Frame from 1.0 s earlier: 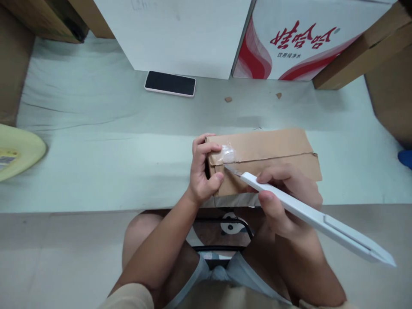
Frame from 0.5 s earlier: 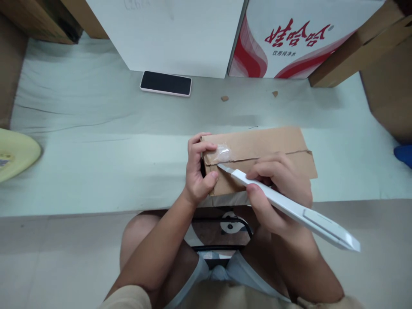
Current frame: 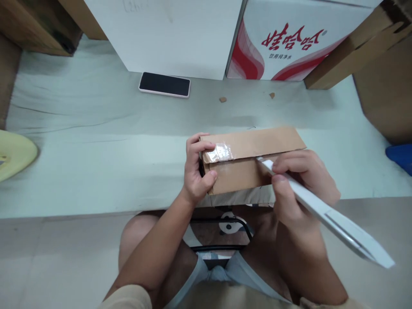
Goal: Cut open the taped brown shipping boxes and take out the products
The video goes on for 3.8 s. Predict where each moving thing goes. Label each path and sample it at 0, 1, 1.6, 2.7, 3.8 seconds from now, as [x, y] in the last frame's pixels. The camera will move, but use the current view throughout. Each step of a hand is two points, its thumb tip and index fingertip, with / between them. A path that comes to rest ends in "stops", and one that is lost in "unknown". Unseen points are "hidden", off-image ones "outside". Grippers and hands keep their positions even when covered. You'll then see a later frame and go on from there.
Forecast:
plain brown shipping box: [251, 160] [238, 154] [231, 160] [260, 169] [93, 135]
yellow product carton: hidden [258, 158] [258, 158] [243, 172] [246, 152]
left hand: [219, 176]/[215, 149] [195, 147]/[220, 148] [203, 204]/[206, 170] [219, 230]/[191, 194] [79, 215]/[90, 164]
right hand: [274, 173]/[273, 176] [336, 166]/[298, 160] [330, 208]/[298, 176] [258, 192]/[246, 161] [251, 164]/[273, 139]

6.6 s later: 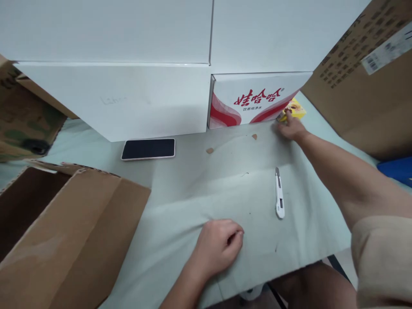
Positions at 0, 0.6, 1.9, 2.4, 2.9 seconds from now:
plain brown shipping box: [68, 236] [68, 236] hidden [308, 104] [308, 104]
yellow product carton: [293, 111] [278, 133] [278, 133] hidden hidden
left hand: [237, 234]/[241, 244] [227, 238]/[215, 260] [225, 234]/[213, 251] [227, 216]/[215, 231] [207, 243]/[197, 268]
right hand: [274, 128]/[281, 116] [100, 158]/[115, 143] unknown

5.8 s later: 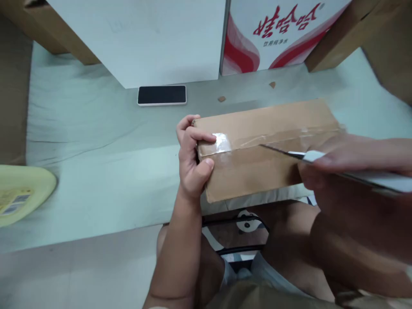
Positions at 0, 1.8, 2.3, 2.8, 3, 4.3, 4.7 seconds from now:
white utility knife: [348, 170] [371, 172] outside hidden hidden hidden hidden
brown shipping box with green print: [264, 150] [261, 155] [255, 146] [242, 152] [243, 152] [261, 174] [278, 171]
left hand: [225, 150]/[209, 144] [219, 169]/[213, 142] [205, 157]/[188, 133] [210, 138]/[186, 130] [214, 139]/[187, 133] unknown
right hand: [329, 186]/[295, 169] [322, 157]/[343, 151] outside [303, 140]/[300, 137] [302, 136]/[298, 134] outside/[299, 191] outside/[347, 203]

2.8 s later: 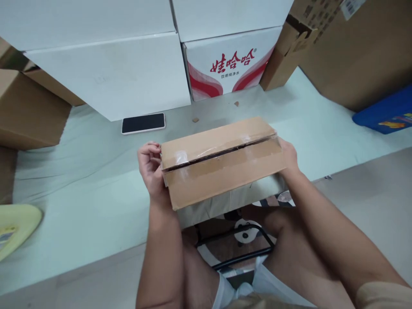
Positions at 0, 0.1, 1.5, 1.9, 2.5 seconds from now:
brown shipping box with green print: [222, 163] [222, 163] [226, 180] [235, 175] [214, 184]
right hand: [266, 147]/[264, 145] [264, 144]/[261, 142] [302, 201]/[245, 191] [356, 196]/[289, 196] [237, 192]/[255, 162]

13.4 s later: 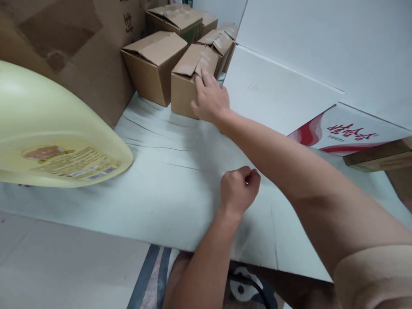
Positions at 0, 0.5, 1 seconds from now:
narrow taped brown shipping box: [193, 79] [290, 194] [393, 220]
left hand: [253, 173]/[244, 186] [245, 166]/[242, 153] [300, 199]/[298, 166]
right hand: [185, 100]/[188, 77] [338, 219]/[319, 198] [348, 216]/[349, 209]

